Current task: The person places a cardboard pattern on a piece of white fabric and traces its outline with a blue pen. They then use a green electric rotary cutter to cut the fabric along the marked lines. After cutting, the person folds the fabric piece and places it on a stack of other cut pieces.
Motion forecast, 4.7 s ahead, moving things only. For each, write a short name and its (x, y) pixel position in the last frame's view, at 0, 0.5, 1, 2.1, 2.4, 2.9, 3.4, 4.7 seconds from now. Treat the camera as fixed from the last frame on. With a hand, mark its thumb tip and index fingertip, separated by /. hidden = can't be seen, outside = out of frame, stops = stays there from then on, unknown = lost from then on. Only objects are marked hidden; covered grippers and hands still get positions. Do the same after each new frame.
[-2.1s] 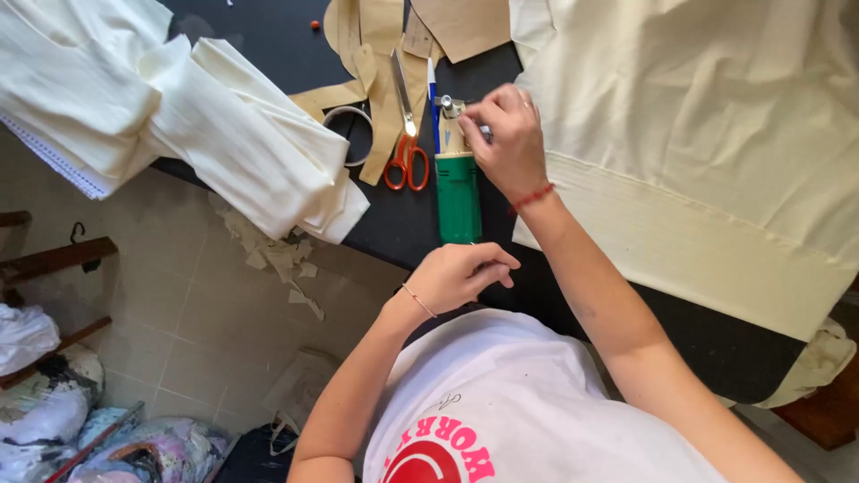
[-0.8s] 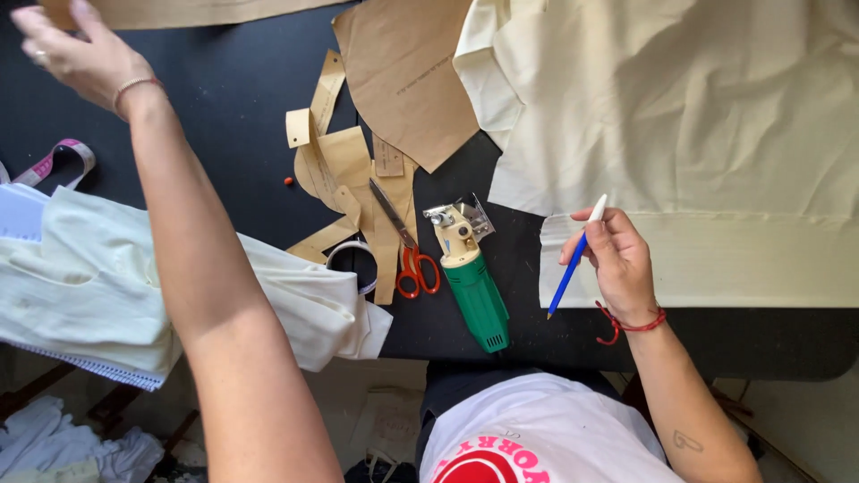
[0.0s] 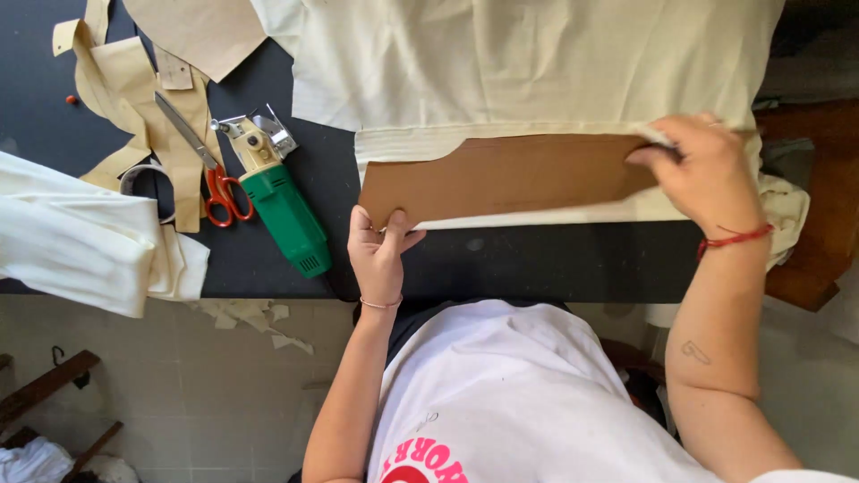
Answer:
blue pen with white cap: (663, 142) (588, 145) (730, 168) (750, 224) (746, 214) hidden hidden (660, 181)
long brown cardboard pattern: (510, 176) (532, 188) (558, 86) (558, 86) (558, 86) hidden hidden (573, 213)
large white fabric sheet: (537, 81) (537, 81) (531, 130) (546, 147) (549, 156) (599, 165) stops
left hand: (400, 213)/(390, 211) (386, 214)/(372, 196) (386, 205)/(363, 187) (377, 223)/(364, 224) (375, 232)/(383, 221) (555, 223)/(572, 188) (481, 223)/(485, 209) (436, 208)/(418, 193)
right hand: (630, 156)/(634, 138) (569, 160)/(574, 145) (713, 173)/(710, 173) (728, 220)/(731, 224) (721, 210)/(736, 215) unknown

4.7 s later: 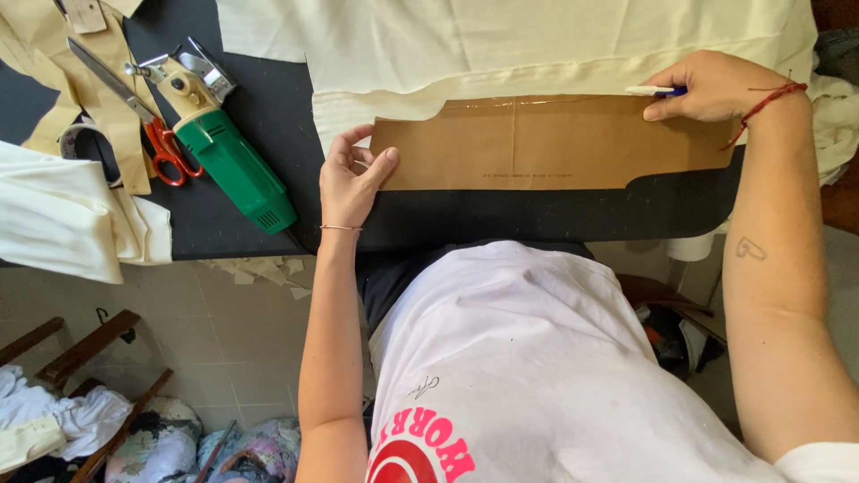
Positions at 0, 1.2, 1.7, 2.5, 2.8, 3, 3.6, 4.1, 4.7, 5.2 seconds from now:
blue pen with white cap: (671, 91) (765, 24) (808, 27) (767, 87) (763, 88) (762, 89) (752, 96) (763, 99) (325, 145) (318, 131)
long brown cardboard pattern: (550, 142) (537, 124) (537, 124) (537, 124) (536, 127) (538, 122) (526, 126) (513, 127) stops
large white fabric sheet: (537, 47) (505, 32) (509, 22) (535, 28) stops
left hand: (390, 150)/(370, 134) (345, 109)/(335, 95) (332, 106)/(321, 107) (371, 162)/(351, 138) (370, 166)/(351, 141) (401, 167)/(416, 149) (456, 180)/(459, 139) (453, 175)/(458, 140) (434, 194)/(438, 170) (435, 193)/(440, 156)
right hand: (644, 114)/(647, 97) (745, 44)/(741, 31) (777, 37)/(783, 34) (712, 93)/(735, 86) (706, 95)/(730, 89) (706, 94)/(728, 88) (707, 94)/(720, 87) (750, 59)/(721, 51) (321, 175)/(326, 181) (312, 156)/(314, 158)

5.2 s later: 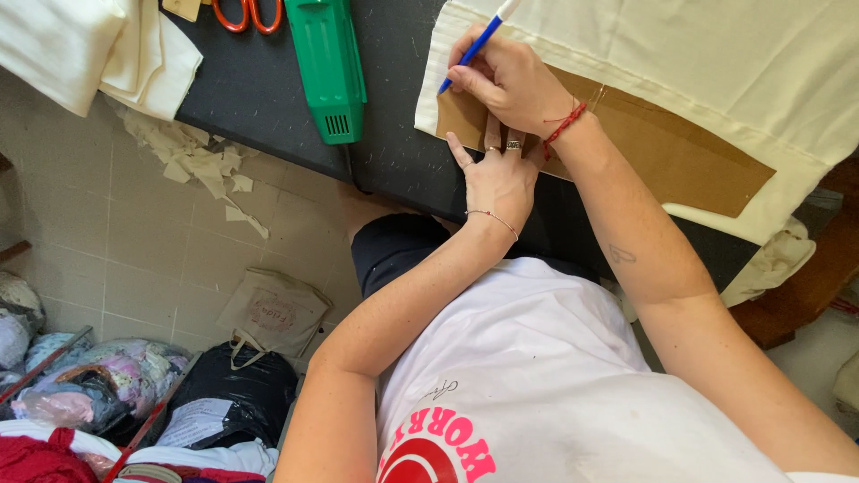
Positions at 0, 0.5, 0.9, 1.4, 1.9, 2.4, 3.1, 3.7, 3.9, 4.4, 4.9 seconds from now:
blue pen with white cap: (479, 43) (514, 40) (535, 34) (603, 74) (646, 76) (831, 200) (796, 235) (761, 254) (725, 238) (714, 268) (698, 274)
long brown cardboard pattern: (620, 145) (620, 145) (620, 145) (620, 145) (620, 145) (620, 145) (620, 145) (620, 145) (620, 145) (620, 145) (684, 231)
left hand: (519, 170)/(544, 135) (528, 164)/(549, 129) (535, 159)/(556, 124) (520, 166)/(562, 123) (524, 162)/(569, 122) (563, 155)/(579, 134) (715, 185)/(742, 196) (680, 187)/(762, 196) (697, 171)/(761, 196) (670, 187)/(702, 168) (708, 318)/(713, 324)
right hand: (455, 68)/(452, 71) (474, 58)/(472, 59) (497, 40)/(497, 38) (566, 67)/(563, 71) (616, 67)/(615, 69) (815, 173)/(813, 173) (806, 212)/(816, 208) (788, 236)/(789, 235) (749, 225)/(756, 225) (710, 261)/(695, 294) (761, 337)/(727, 300)

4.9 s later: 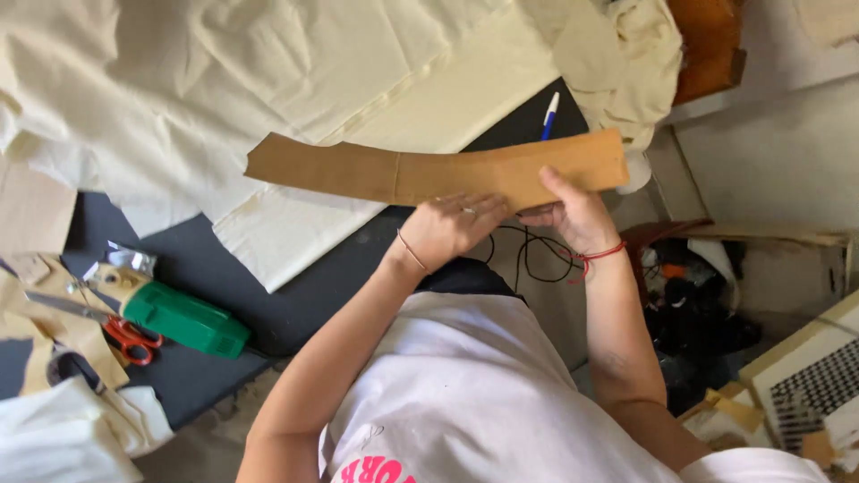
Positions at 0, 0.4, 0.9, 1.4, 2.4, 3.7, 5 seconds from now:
long brown cardboard pattern: (440, 173) (680, 335) hidden hidden hidden hidden hidden
green electric rotary cutter: (164, 309) (164, 309) (164, 309) (149, 307) (583, 146) (564, 115) (546, 4)
left hand: (489, 209)/(500, 206) (460, 311)/(489, 316) (379, 373)/(399, 372) outside (526, 266)/(549, 238) (516, 159)/(508, 109) (589, 204)/(590, 193)
right hand: (556, 166)/(531, 163) (686, 431)/(689, 421) (549, 439)/(546, 428) (156, 351)/(140, 307) (578, 138)/(552, 137) (540, 134)/(558, 106) (565, 29)/outside

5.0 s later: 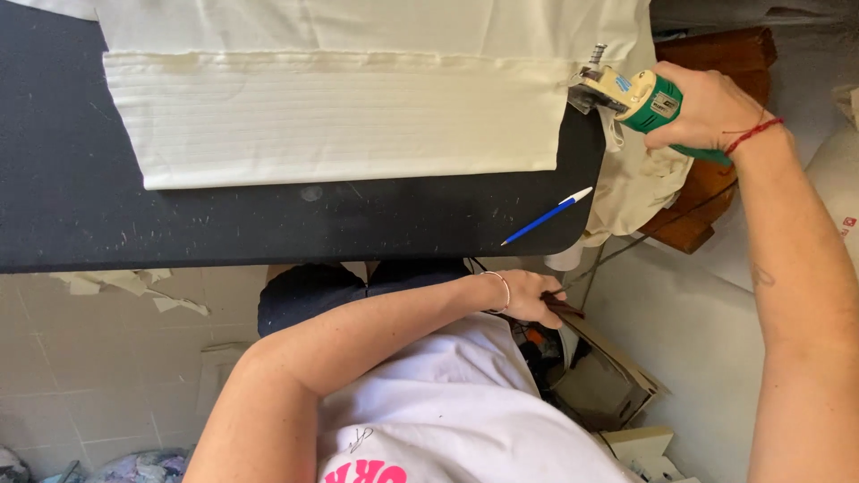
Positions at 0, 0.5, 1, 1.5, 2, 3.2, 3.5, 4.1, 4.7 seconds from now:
green electric rotary cutter: (647, 103) (608, 86) (544, 71) (463, 62) (378, 61) (251, 33) (243, 45) (228, 92) (124, 102)
left hand: (554, 323)/(555, 303) (536, 303)/(551, 294) (506, 297)/(519, 290) (469, 295)/(487, 286) (424, 296)/(446, 282) (396, 265)/(409, 217) (391, 267)/(409, 249) (92, 194)/(91, 213) (71, 205)/(73, 223)
right hand: (648, 147)/(645, 92) (619, 128)/(605, 74) (556, 118)/(541, 60) (483, 102)/(464, 42) (401, 100)/(385, 47) (291, 56)/(254, 19) (283, 72)/(248, 32) (257, 131)/(242, 83) (156, 153)/(149, 96)

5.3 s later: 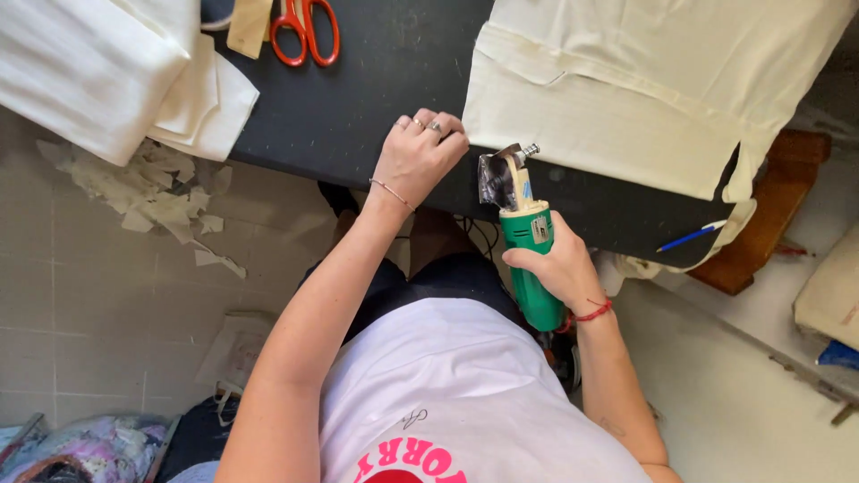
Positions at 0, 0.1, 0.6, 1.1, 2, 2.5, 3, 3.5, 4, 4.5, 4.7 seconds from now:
green electric rotary cutter: (526, 235) (512, 235) (503, 209) (515, 169) (487, 155) (454, 207) (670, 244) (774, 267) (700, 208) (692, 180) (680, 177)
long cut piece of white fabric: (611, 127) (611, 127) (611, 127) (611, 127) (611, 127) (611, 127) (611, 127) (602, 139) (571, 137) stops
small white fabric scrap: hidden hidden hidden (462, 94) (461, 78) (130, 238) (267, 265) hidden hidden hidden hidden
left hand: (463, 130)/(457, 142) (464, 128)/(456, 141) (444, 119)/(447, 139) (437, 118)/(451, 128) (428, 97)/(437, 113) (113, 259)/(131, 254) (438, 162)/(432, 150) (534, 94)/(523, 93) (612, 193)/(612, 187) (627, 214)/(630, 201) (624, 215)/(630, 201)
right hand: (502, 255)/(528, 230) (486, 251)/(515, 230) (480, 206)/(499, 200) (490, 176)/(506, 158) (475, 130)/(487, 139) (436, 217)/(451, 201) (659, 255)/(651, 237) (752, 281)/(757, 248) (691, 234)/(695, 196) (692, 212)/(685, 175) (680, 207)/(673, 167)

